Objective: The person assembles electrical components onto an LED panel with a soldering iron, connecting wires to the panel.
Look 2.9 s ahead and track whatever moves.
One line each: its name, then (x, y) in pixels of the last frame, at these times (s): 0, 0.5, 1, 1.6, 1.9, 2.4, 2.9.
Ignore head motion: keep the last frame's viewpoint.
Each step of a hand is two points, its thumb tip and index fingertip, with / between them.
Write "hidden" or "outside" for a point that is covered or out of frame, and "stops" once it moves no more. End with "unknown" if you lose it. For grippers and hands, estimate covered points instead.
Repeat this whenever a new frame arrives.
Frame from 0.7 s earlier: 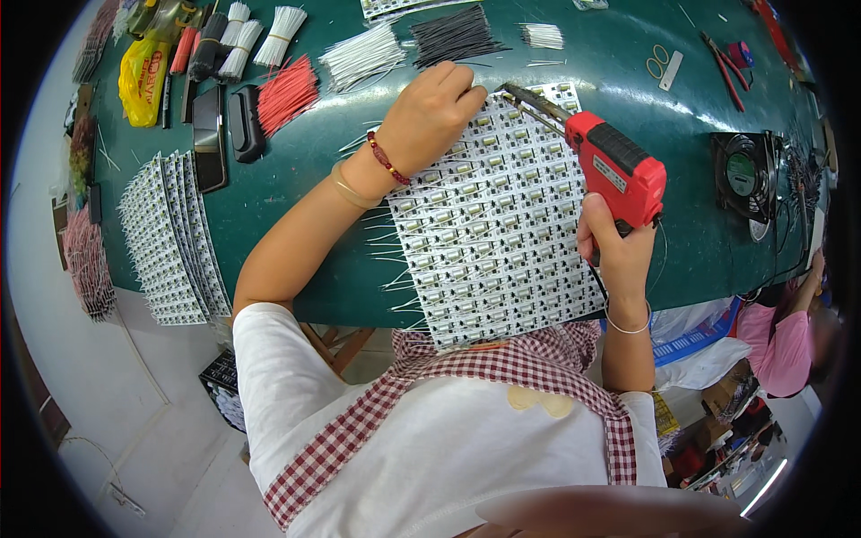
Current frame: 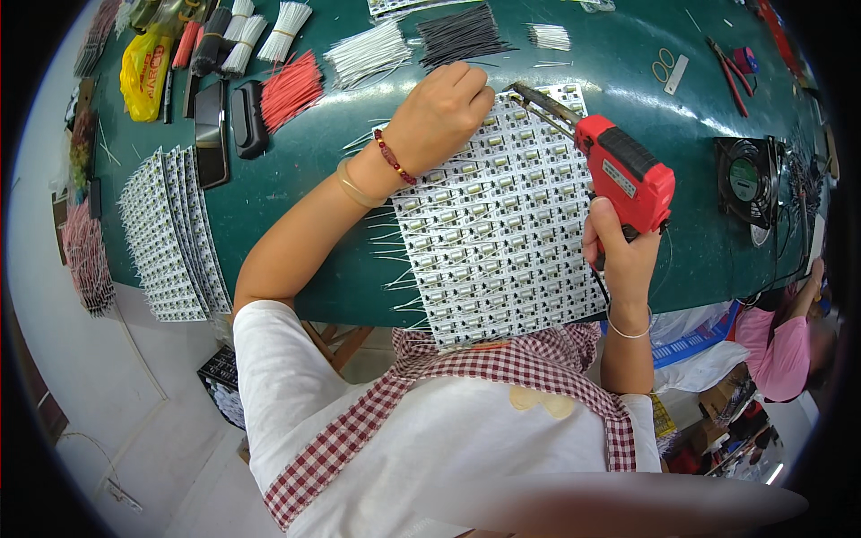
red soldering gun: (623, 171) (635, 179) (622, 180) (625, 181) (617, 184) (634, 193) hidden
left hand: (469, 106)/(490, 95) (474, 117)/(499, 107) (476, 120)/(493, 112) stops
right hand: (590, 199)/(594, 201) (603, 205)/(604, 210) (591, 209)/(593, 214) (595, 211)/(598, 212) (587, 214)/(591, 222) (602, 218)/(605, 224) unknown

